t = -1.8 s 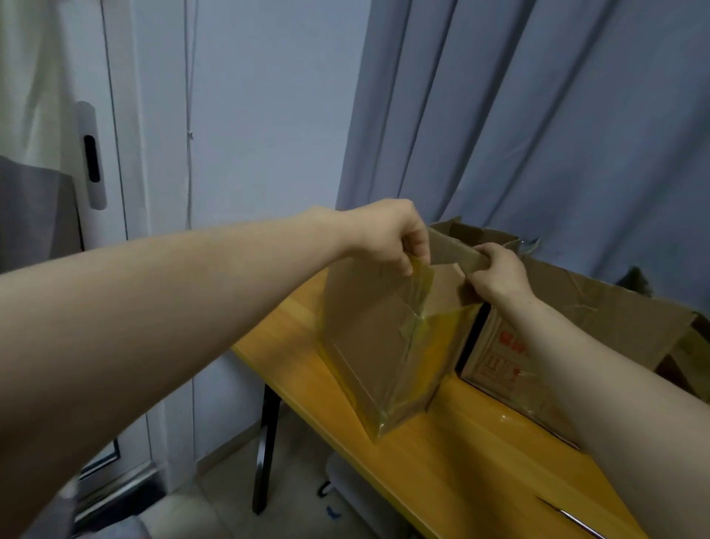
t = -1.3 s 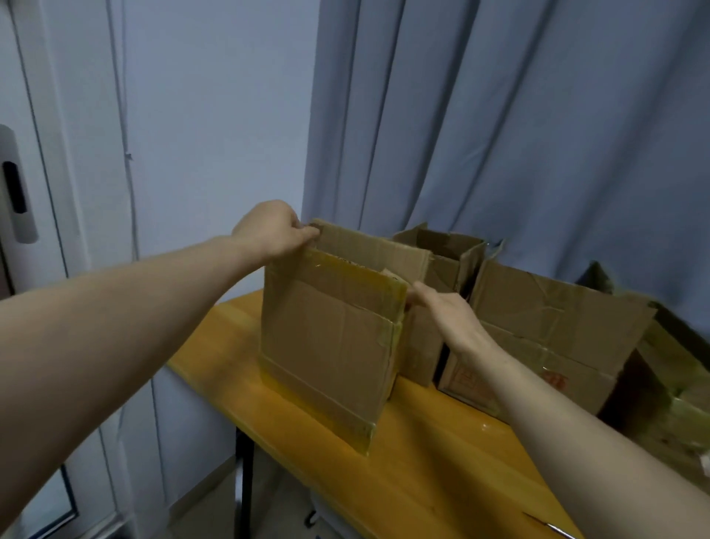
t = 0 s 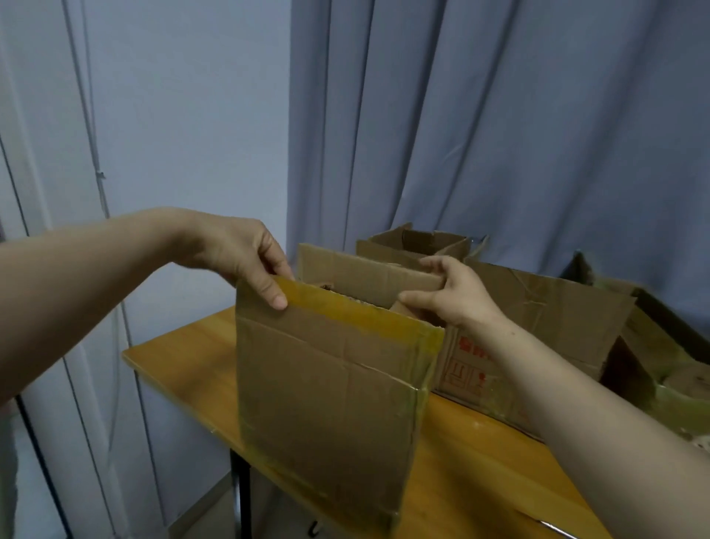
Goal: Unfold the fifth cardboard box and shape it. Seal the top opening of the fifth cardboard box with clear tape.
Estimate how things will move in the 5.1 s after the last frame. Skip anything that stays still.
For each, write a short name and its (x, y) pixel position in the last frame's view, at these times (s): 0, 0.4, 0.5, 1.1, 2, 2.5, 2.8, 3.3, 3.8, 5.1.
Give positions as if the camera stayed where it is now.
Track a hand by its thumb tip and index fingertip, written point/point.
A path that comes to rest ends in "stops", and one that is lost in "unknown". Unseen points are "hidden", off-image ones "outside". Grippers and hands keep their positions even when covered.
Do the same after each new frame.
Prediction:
narrow taped cardboard box: (333, 387) (341, 392) (340, 392) (337, 397) (341, 400) (363, 397) (365, 395) (381, 406) (376, 406) (381, 414)
left hand: (286, 306)/(297, 298) (283, 296)/(294, 275) (301, 289)/(293, 271) (330, 308)/(338, 296) (327, 295)/(309, 284) (341, 306)/(327, 309) (336, 300)/(315, 286) (395, 321)/(374, 328) (463, 337)/(428, 358) (530, 366)/(496, 325)
right hand: (397, 294)/(419, 258) (402, 329)/(425, 270) (406, 320)/(402, 289) (402, 340)/(387, 327) (420, 315)/(400, 311) (431, 323)/(419, 312) (460, 316)/(458, 309) (463, 329)/(461, 309) (528, 348)/(521, 338) outside

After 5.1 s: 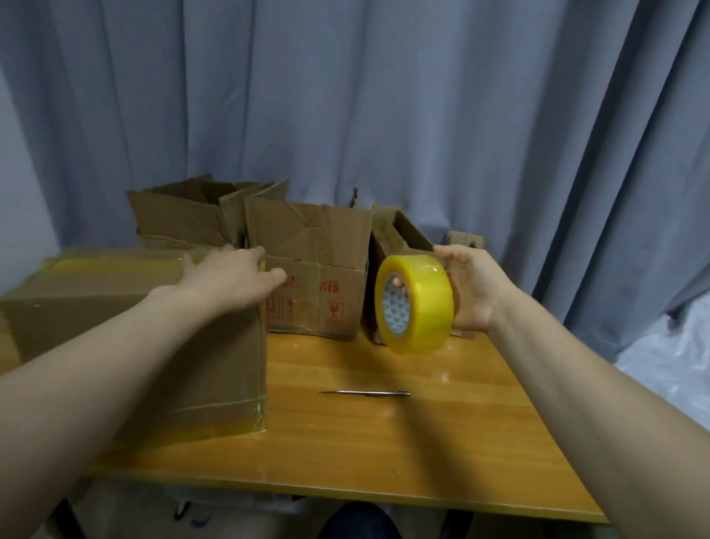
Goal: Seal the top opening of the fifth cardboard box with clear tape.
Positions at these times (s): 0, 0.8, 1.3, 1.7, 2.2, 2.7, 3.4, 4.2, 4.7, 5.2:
roll of yellowish clear tape: (414, 302) (348, 284) (339, 260) (320, 224) (307, 231) (284, 189) (220, 215) (218, 220) (212, 223) (200, 222)
left hand: (283, 267)/(262, 245) (336, 260)/(335, 246) (327, 191)/(322, 194) (263, 156)/(251, 163) (97, 135)/(77, 132) (1, 181)/outside outside outside (34, 330)/(34, 331) (97, 319)/(158, 252)
right hand: (429, 252)/(401, 267) (333, 295)/(326, 269) (325, 262)/(329, 244) (324, 227)/(333, 190) (311, 236)/(301, 176) (279, 167)/(273, 141) (186, 187)/(179, 176) (170, 193)/(177, 188) (166, 197)/(175, 193) (164, 196)/(166, 190)

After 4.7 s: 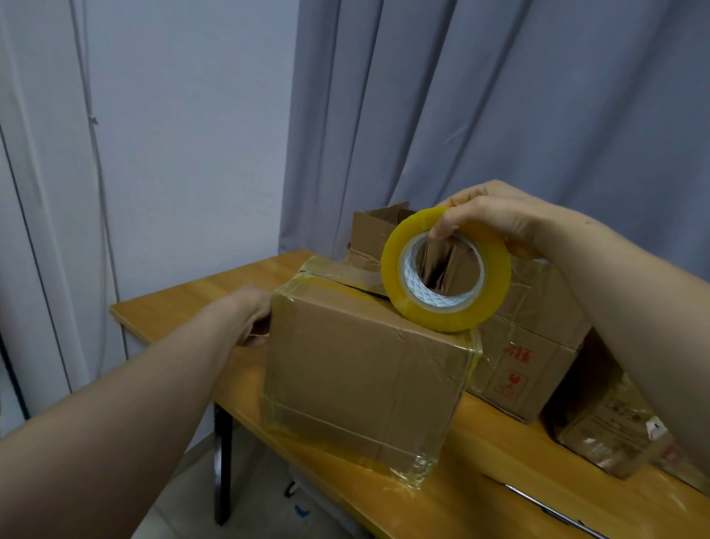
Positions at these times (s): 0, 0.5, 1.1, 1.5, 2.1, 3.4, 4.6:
narrow taped cardboard box: (366, 373) (366, 375) (368, 373) (366, 369) (370, 368) (370, 365) (378, 363)
roll of yellowish clear tape: (445, 269) (444, 269) (443, 260) (519, 258) (555, 324) (543, 343) (518, 419)
left hand: (280, 317)/(282, 319) (345, 338)/(379, 279) (345, 334)/(371, 287) (338, 333)/(369, 296) (342, 332)/(370, 282) (461, 300)/(444, 281) (470, 323)/(441, 283)
right hand: (427, 241)/(426, 236) (425, 240)/(420, 231) (463, 260)/(454, 208) (523, 237)/(490, 191) (565, 286)/(512, 262) (546, 322)/(515, 272) (502, 366)/(491, 377)

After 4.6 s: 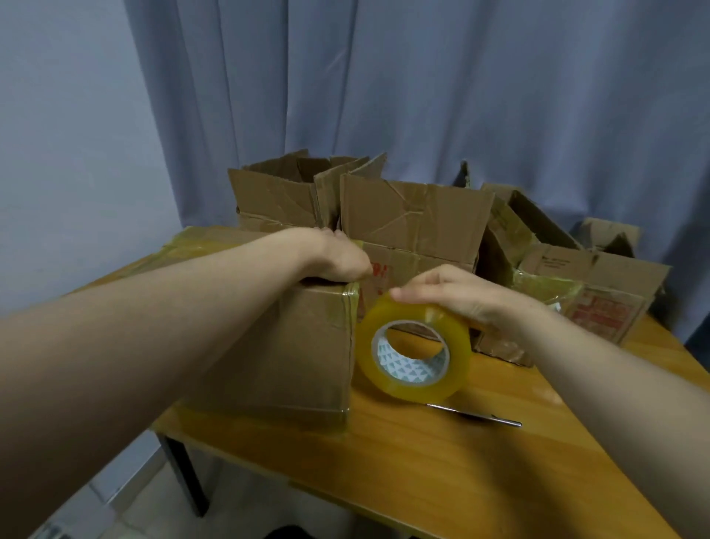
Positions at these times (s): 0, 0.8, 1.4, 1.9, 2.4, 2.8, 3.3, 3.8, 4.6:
narrow taped cardboard box: (253, 333) (224, 328) (153, 358) (104, 404) (89, 409) (42, 466) (42, 466) (42, 466) (124, 362)
roll of yellowish clear tape: (413, 349) (327, 411) (270, 431) (221, 481) (178, 492) (184, 505) (173, 460) (185, 456) (175, 464)
slim metal craft knife: (472, 415) (472, 415) (472, 415) (472, 415) (472, 415) (472, 415) (481, 428) (205, 285) (143, 323)
left hand: (362, 265)/(333, 231) (294, 318)/(292, 242) (243, 342)/(245, 286) (185, 367)/(161, 307) (135, 390)/(27, 357) (173, 432)/(178, 449) (197, 393)/(189, 398) (202, 392)/(191, 388) (184, 386)/(168, 408)
right hand: (385, 303)/(388, 314) (295, 342)/(309, 352) (243, 364)/(257, 374) (210, 421)/(206, 424) (175, 443)/(172, 436) (162, 454)/(188, 428) (437, 421)/(431, 407) (181, 292)/(200, 286) (126, 331)/(171, 333)

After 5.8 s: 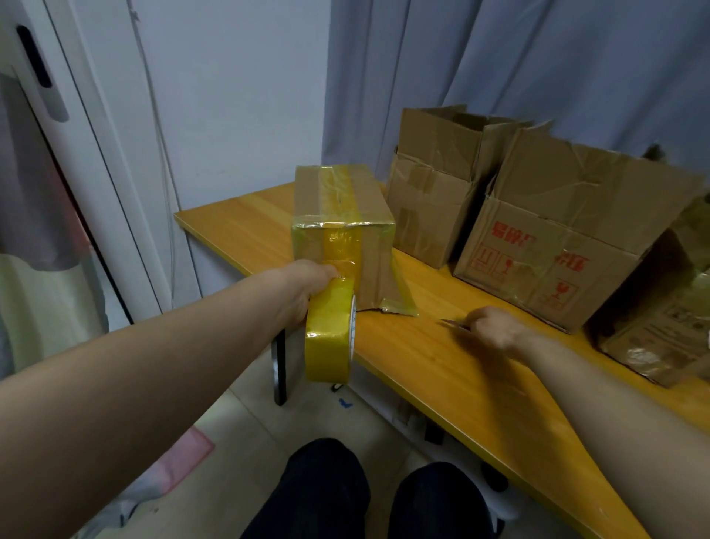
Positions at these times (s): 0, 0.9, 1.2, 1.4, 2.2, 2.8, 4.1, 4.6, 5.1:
narrow taped cardboard box: (344, 233) (347, 233) (346, 235) (348, 233) (501, 312) stops
roll of yellowish clear tape: (331, 331) (326, 338) (307, 364) (322, 364) (411, 340) (570, 392) outside outside outside
slim metal craft knife: (466, 327) (499, 364) stops
left hand: (345, 278)/(335, 286) (348, 277)/(338, 287) (348, 308)/(334, 311) (355, 306)/(347, 313) (441, 266)/(434, 274) (620, 324)/(627, 338) outside outside outside
right hand: (471, 324)/(463, 333) (343, 260)/(330, 205) (344, 259)/(330, 205) (325, 248)/(331, 205) (445, 281)/(457, 260) (625, 341)/(623, 320) outside outside outside

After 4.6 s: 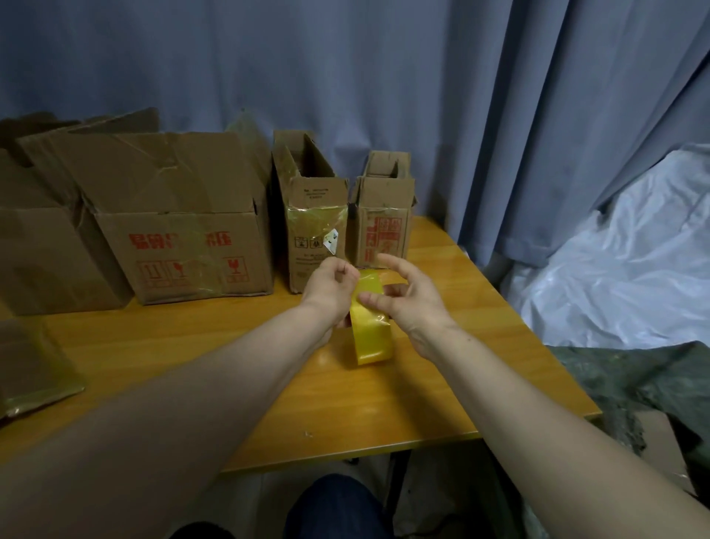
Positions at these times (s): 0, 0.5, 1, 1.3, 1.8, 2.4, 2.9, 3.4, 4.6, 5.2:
roll of yellowish clear tape: (369, 318) (388, 318) (389, 320) (388, 318) (385, 318) (383, 320) (384, 320) (385, 320) (385, 319) (431, 320)
left hand: (354, 265)/(359, 273) (375, 274)/(369, 267) (378, 278)/(376, 271) (376, 278)/(377, 271) (405, 262)/(399, 254) (394, 265)/(401, 276) (400, 259)/(397, 261) (386, 266)/(389, 269) (382, 281)/(374, 253) (275, 253)/(281, 235)
right hand: (358, 296)/(375, 256) (391, 283)/(383, 264) (387, 280)/(388, 282) (392, 280)/(387, 271) (413, 262)/(386, 255) (432, 246)/(420, 233) (423, 248)/(381, 252) (405, 241)/(407, 263) (382, 283)/(388, 293) (321, 293)/(314, 280)

